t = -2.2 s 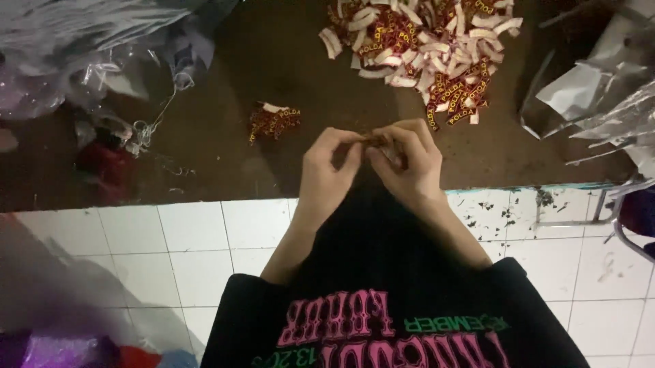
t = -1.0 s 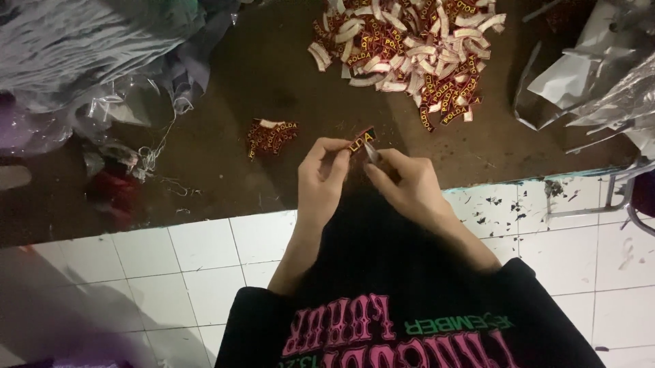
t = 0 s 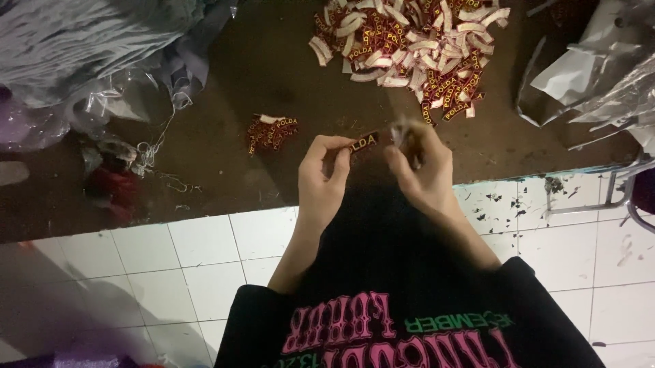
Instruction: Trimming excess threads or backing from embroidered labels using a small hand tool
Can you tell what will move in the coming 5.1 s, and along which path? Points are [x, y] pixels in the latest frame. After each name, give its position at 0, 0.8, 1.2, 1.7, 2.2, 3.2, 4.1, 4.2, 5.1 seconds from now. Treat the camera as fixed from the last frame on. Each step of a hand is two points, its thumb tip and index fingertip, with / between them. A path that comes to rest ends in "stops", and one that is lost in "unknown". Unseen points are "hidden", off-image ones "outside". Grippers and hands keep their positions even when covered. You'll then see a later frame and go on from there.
small metal thread snips: [406, 143] [379, 159] [375, 160] [387, 168] [381, 169] [383, 160] stops
left hand: [345, 151]/[352, 148] [353, 149]/[358, 150] [355, 150]/[358, 154] [361, 155]/[366, 152] [365, 154]/[367, 156] [352, 149]/[358, 151] stops
right hand: [390, 151]/[398, 130] [370, 173]/[386, 157] [366, 171]/[371, 165] [372, 155]/[373, 140] [376, 154]/[374, 155] [373, 165]/[378, 156] [374, 169]/[386, 158] [371, 167]/[384, 159] [369, 167]/[381, 157]

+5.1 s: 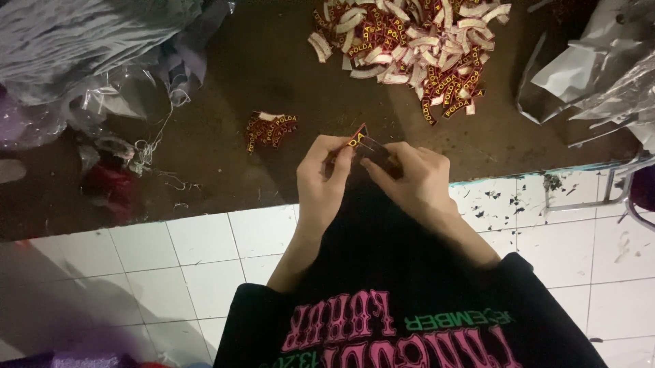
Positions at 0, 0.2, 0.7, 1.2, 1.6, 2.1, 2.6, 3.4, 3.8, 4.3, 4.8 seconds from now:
maroon POLDA embroidered label: [350, 144] [350, 144] [351, 142] [350, 145] [351, 144] [353, 143] [353, 144] [363, 153] [366, 157] [378, 147] [382, 149]
small metal thread snips: [381, 156] [381, 155] [381, 156] [381, 157] [378, 156] [379, 155] [377, 155] [403, 142] [409, 144] [423, 137] [420, 142]
left hand: [349, 148]/[355, 148] [348, 147]/[354, 145] [348, 149]/[357, 148] [348, 149]/[355, 150] [352, 152]/[358, 150] [353, 150]/[359, 146] [355, 150]/[361, 145] [371, 160]/[369, 149] [310, 135]/[322, 131] [325, 129]/[342, 146] [373, 166]/[371, 191]
right hand: [369, 165]/[381, 154] [369, 162]/[383, 151] [368, 168]/[381, 156] [369, 167]/[380, 154] [366, 166]/[380, 155] [369, 164]/[381, 154] [369, 164]/[380, 153] [374, 152]/[375, 143] [383, 152]/[383, 155] [393, 144]/[393, 148] [392, 145]/[393, 145]

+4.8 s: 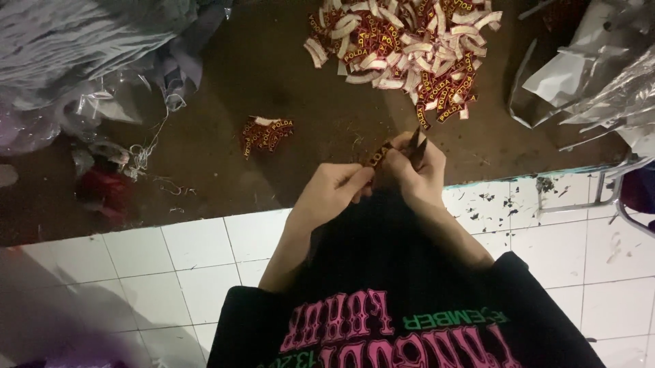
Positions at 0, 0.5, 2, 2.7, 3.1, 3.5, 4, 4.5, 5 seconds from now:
maroon POLDA embroidered label: [380, 154] [391, 157] [352, 155] [358, 156] [361, 149] [350, 155] [351, 149] [351, 149] [357, 160]
small metal thread snips: [417, 147] [428, 141] [379, 163] [406, 160] [398, 148] [414, 142] [372, 165] [375, 165] [380, 169]
left hand: [371, 171]/[369, 196] [380, 170]/[382, 172] [354, 157]/[358, 155] [348, 156]/[348, 152] [365, 163]/[365, 161] [356, 166]/[356, 164] [357, 162]/[361, 159] [359, 161]/[359, 162] [352, 159]/[352, 157]
right hand: [389, 151]/[390, 151] [406, 141]/[408, 138] [366, 172]/[370, 162] [385, 162]/[378, 153] [367, 162]/[368, 152] [392, 143]/[386, 150] [367, 179]/[371, 179] [371, 172]/[373, 180] [368, 179]/[367, 166]

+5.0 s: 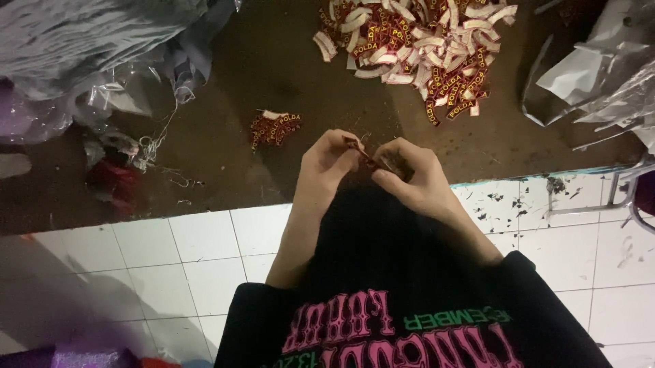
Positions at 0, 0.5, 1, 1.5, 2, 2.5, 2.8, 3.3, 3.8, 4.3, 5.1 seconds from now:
maroon POLDA embroidered label: [363, 153] [362, 157] [364, 162] [360, 153] [354, 150] [354, 148] [352, 146] [348, 150] [360, 155] [360, 148] [278, 113]
small metal thread snips: [387, 164] [381, 165] [398, 169] [388, 164] [381, 154] [383, 158] [382, 156] [381, 160] [392, 157] [405, 137] [426, 123]
left hand: [358, 152]/[358, 150] [364, 157]/[363, 151] [364, 162]/[367, 162] [357, 157]/[363, 154] [351, 155]/[358, 152] [350, 153]/[359, 149] [348, 152]/[356, 149] [345, 152]/[355, 149] [357, 160]/[364, 160] [312, 139]/[341, 147] [285, 116]/[269, 110]
right hand: [374, 173]/[374, 160] [370, 171]/[371, 180] [377, 163]/[375, 148] [375, 162]/[374, 159] [371, 167]/[379, 147] [372, 163]/[374, 152] [371, 161]/[376, 149] [368, 164]/[372, 152] [366, 157]/[369, 150] [384, 131]/[385, 147] [416, 129]/[424, 114]

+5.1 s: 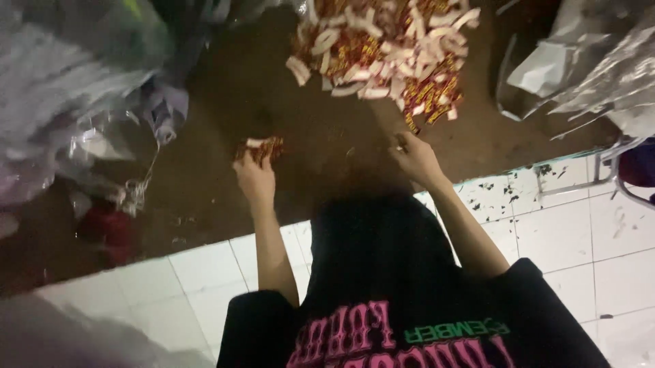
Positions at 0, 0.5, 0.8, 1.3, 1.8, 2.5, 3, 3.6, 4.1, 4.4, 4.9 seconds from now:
maroon POLDA embroidered label: hidden hidden [389, 112] [350, 178] [351, 174] [343, 167] [357, 156] [356, 155] [360, 156] stops
small metal thread snips: [399, 145] [400, 129] [401, 118] [387, 185] [384, 171] [409, 172] [375, 177] [368, 176] [369, 180] [370, 180] [376, 176]
left hand: [265, 156]/[248, 153] [320, 180]/[308, 172] [340, 175]/[337, 165] [340, 174]/[346, 167] [358, 190]/[355, 182] [329, 168]/[331, 169] [335, 164]/[338, 166] stops
right hand: [391, 152]/[396, 136] [385, 103]/[399, 104] [380, 129]/[387, 121] [361, 196]/[364, 172] [360, 181]/[361, 176] [389, 174]/[403, 148] [356, 188]/[374, 172] [361, 195]/[368, 173] [361, 190]/[368, 174] [362, 191]/[370, 173] [366, 187]/[375, 170]

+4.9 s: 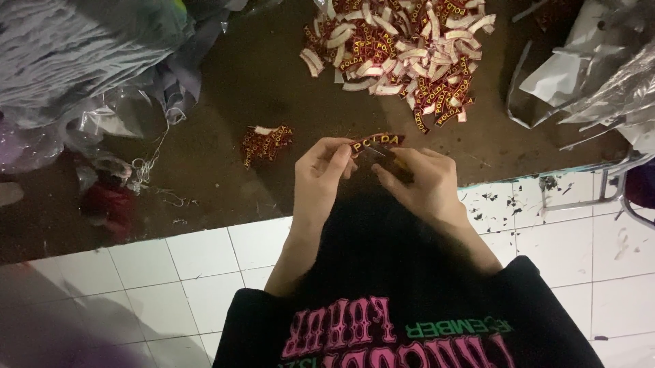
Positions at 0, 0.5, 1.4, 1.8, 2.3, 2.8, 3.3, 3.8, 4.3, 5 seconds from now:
maroon POLDA embroidered label: [378, 140] [375, 131] [371, 140] [371, 140] [370, 139] [373, 139] [378, 154] [369, 151] [365, 150] [376, 159]
small metal thread snips: [390, 162] [386, 159] [378, 159] [375, 160] [375, 159] [384, 160] [404, 145] [385, 161] [383, 164] [401, 164]
left hand: [348, 149]/[356, 146] [356, 151]/[358, 145] [347, 150]/[355, 148] [348, 151]/[355, 149] [351, 152]/[358, 149] [349, 151]/[356, 147] [370, 158]/[371, 153] [359, 157]/[363, 152] [356, 155]/[360, 154] [367, 164]/[372, 161]
right hand: [378, 173]/[389, 156] [376, 172]/[387, 156] [369, 169]/[376, 157] [367, 170]/[376, 158] [365, 174]/[374, 158] [371, 165]/[381, 161] [387, 153]/[386, 150] [374, 175]/[388, 161] [374, 174]/[386, 166] [365, 166]/[378, 142]

